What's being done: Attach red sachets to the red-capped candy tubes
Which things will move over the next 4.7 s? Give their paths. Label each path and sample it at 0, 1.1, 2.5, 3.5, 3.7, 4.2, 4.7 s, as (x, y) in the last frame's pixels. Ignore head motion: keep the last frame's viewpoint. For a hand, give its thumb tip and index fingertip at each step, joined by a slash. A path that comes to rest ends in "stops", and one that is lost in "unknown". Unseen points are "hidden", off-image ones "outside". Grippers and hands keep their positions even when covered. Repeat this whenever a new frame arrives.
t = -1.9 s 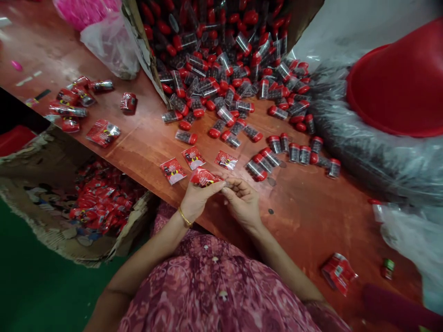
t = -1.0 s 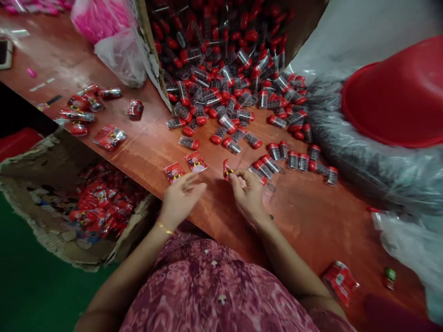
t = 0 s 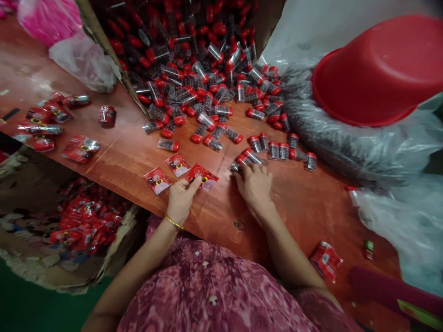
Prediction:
red printed sachet: (203, 177) (188, 184) (193, 192) (188, 180) (189, 184) (111, 190) hidden
red-capped candy tube: (237, 169) (216, 188) (214, 203) (205, 191) (199, 192) (118, 194) hidden
red-capped candy tube: (245, 161) (245, 161) (245, 161) (245, 161) (245, 161) (245, 161) (214, 170)
left hand: (203, 176)/(200, 185) (189, 176)/(189, 182) (196, 185)/(197, 190) (203, 186)/(198, 188) (203, 187)/(206, 189) (150, 190)/(156, 192) (157, 177)/(155, 169)
right hand: (233, 171)/(238, 168) (223, 184)/(214, 177) (210, 208)/(210, 201) (213, 195)/(213, 194) (208, 196)/(211, 195) (220, 173)/(224, 171) (212, 175)/(215, 165)

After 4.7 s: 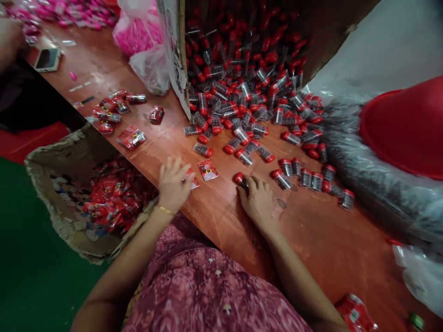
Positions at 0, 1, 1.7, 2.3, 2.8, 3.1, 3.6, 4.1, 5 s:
red printed sachet: (192, 180) (226, 181) (223, 184) (227, 191) (222, 182) (228, 180) (201, 174) hidden hidden
red printed sachet: (208, 171) (208, 171) (208, 171) (208, 171) (208, 171) (208, 171) (208, 171) (208, 171) (226, 169)
red-capped candy tube: (242, 182) (253, 185) (248, 186) (239, 205) (234, 195) (235, 193) (210, 183) hidden hidden
red-capped candy tube: (281, 180) (281, 180) (281, 180) (281, 180) (281, 180) (281, 180) (281, 180) (246, 185) hidden
left hand: (191, 174)/(189, 167) (225, 184)/(224, 192) (228, 181)/(221, 185) (234, 187)/(227, 194) (238, 187)/(234, 191) (241, 189)/(238, 195) (217, 182)/(213, 184) (173, 176)/(169, 169) (222, 175)/(218, 163)
right hand: (240, 186)/(243, 177) (230, 179)/(231, 193) (244, 190)/(250, 180) (249, 205)/(238, 202) (243, 196)/(236, 192) (245, 193)/(240, 192) (250, 182)/(250, 181) (244, 188)/(247, 181) (228, 173)/(225, 182)

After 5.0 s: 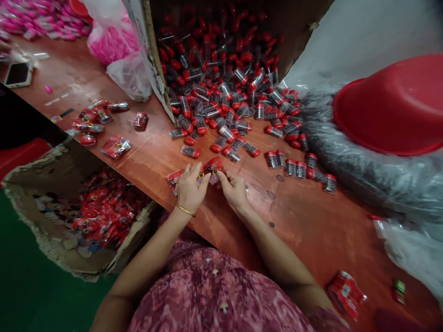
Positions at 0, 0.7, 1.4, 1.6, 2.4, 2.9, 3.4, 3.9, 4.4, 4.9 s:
red printed sachet: (213, 169) (225, 168) (219, 177) (221, 179) (221, 184) (222, 183) (214, 181) (212, 183) (210, 180) (216, 180)
red-capped candy tube: hidden hidden (244, 186) (241, 201) (234, 199) (235, 191) (229, 193) (225, 197) (226, 194) (228, 194)
left hand: (210, 174)/(206, 163) (224, 175)/(223, 184) (218, 176)/(213, 181) (221, 177)/(215, 184) (222, 180)/(216, 188) (235, 189)/(227, 187) (227, 183)/(225, 187) (231, 187)/(231, 188) (231, 188)/(231, 185) (232, 186)/(234, 193)
right hand: (215, 172)/(215, 181) (230, 169)/(230, 183) (246, 192)/(242, 188) (247, 203)/(239, 202) (239, 199)/(232, 198) (239, 194)/(232, 192) (230, 197)/(223, 195) (229, 198)/(220, 196) (227, 204)/(222, 193) (230, 198)/(223, 194)

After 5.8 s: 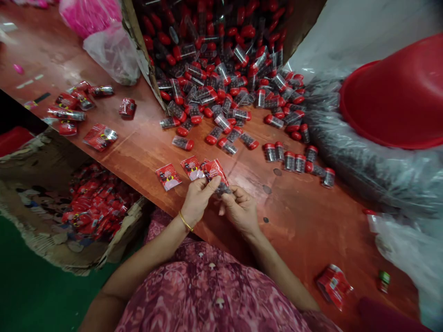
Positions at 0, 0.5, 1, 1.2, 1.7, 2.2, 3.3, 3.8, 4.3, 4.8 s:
red printed sachet: (192, 168) (192, 168) (192, 168) (199, 167) (219, 165) (213, 172) (223, 166) (213, 171) (212, 177) (214, 187)
red-capped candy tube: (270, 152) (272, 152) (244, 183) (239, 188) (242, 188) (245, 188) hidden (248, 187) (245, 192) (229, 196)
red-capped candy tube: (280, 150) (265, 163) (254, 172) (254, 172) (259, 173) stops
right hand: (225, 192)/(223, 191) (260, 151)/(269, 144) (242, 185)/(244, 172) (237, 190)/(240, 177) (222, 174)/(218, 173) (218, 177)/(215, 185) (225, 169)/(225, 178) (246, 195)/(255, 182) (242, 199)/(246, 188) (228, 205)/(229, 189)

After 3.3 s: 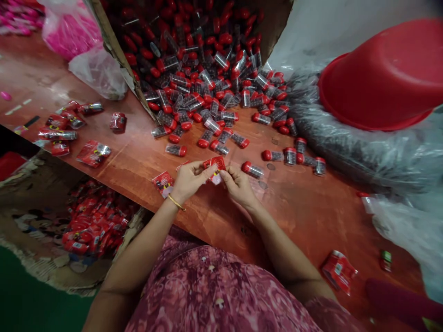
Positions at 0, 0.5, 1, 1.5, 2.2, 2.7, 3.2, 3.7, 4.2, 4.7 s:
red printed sachet: (215, 169) (205, 174) (205, 179) (208, 188) (200, 175) (199, 171) (202, 171) (204, 170) (231, 179) (229, 178)
red-capped candy tube: hidden (242, 186) (240, 191) (224, 197) (216, 188) (214, 188) (214, 188) (218, 187) (227, 183) (225, 181)
left hand: (214, 165)/(216, 168) (207, 167)/(204, 171) (204, 172)/(202, 179) (208, 178)/(206, 183) (216, 179)/(214, 180) (213, 179)/(214, 179) (209, 181)/(219, 189) (216, 183)/(221, 189) (221, 188)/(224, 178) (221, 187)/(224, 178)
right hand: (218, 171)/(219, 180) (242, 193)/(249, 180) (238, 198)/(241, 187) (225, 206)/(224, 190) (215, 196)/(215, 184) (211, 194)/(215, 181) (221, 192)/(220, 190) (222, 194)/(220, 189) (229, 185)/(225, 185) (225, 187)/(225, 187)

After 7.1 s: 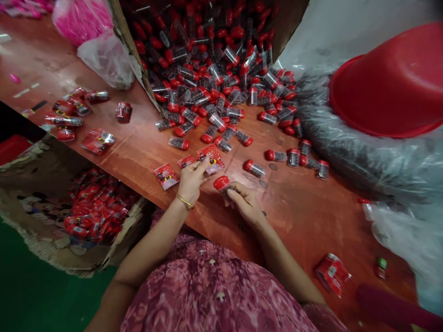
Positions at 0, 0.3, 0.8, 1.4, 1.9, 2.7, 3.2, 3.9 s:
red printed sachet: (211, 159) (210, 161) (220, 182) (218, 185) (222, 189) (203, 181) (212, 181) (212, 183)
red-capped candy tube: (225, 187) (230, 181) (244, 168) (242, 173) (238, 175) (238, 178) (237, 189) (228, 192)
left hand: (214, 154)/(211, 165) (213, 158)/(209, 168) (223, 179)/(206, 190) (224, 184)/(211, 193) (226, 193)/(213, 198) (206, 174)/(205, 182) (212, 176)/(211, 181) (209, 179)/(209, 181)
right hand: (228, 190)/(227, 200) (229, 186)/(228, 190) (243, 170)/(238, 171) (240, 178)/(239, 178) (236, 181)/(235, 171) (240, 178)/(237, 171) (233, 188)/(237, 188) (224, 193)/(227, 194)

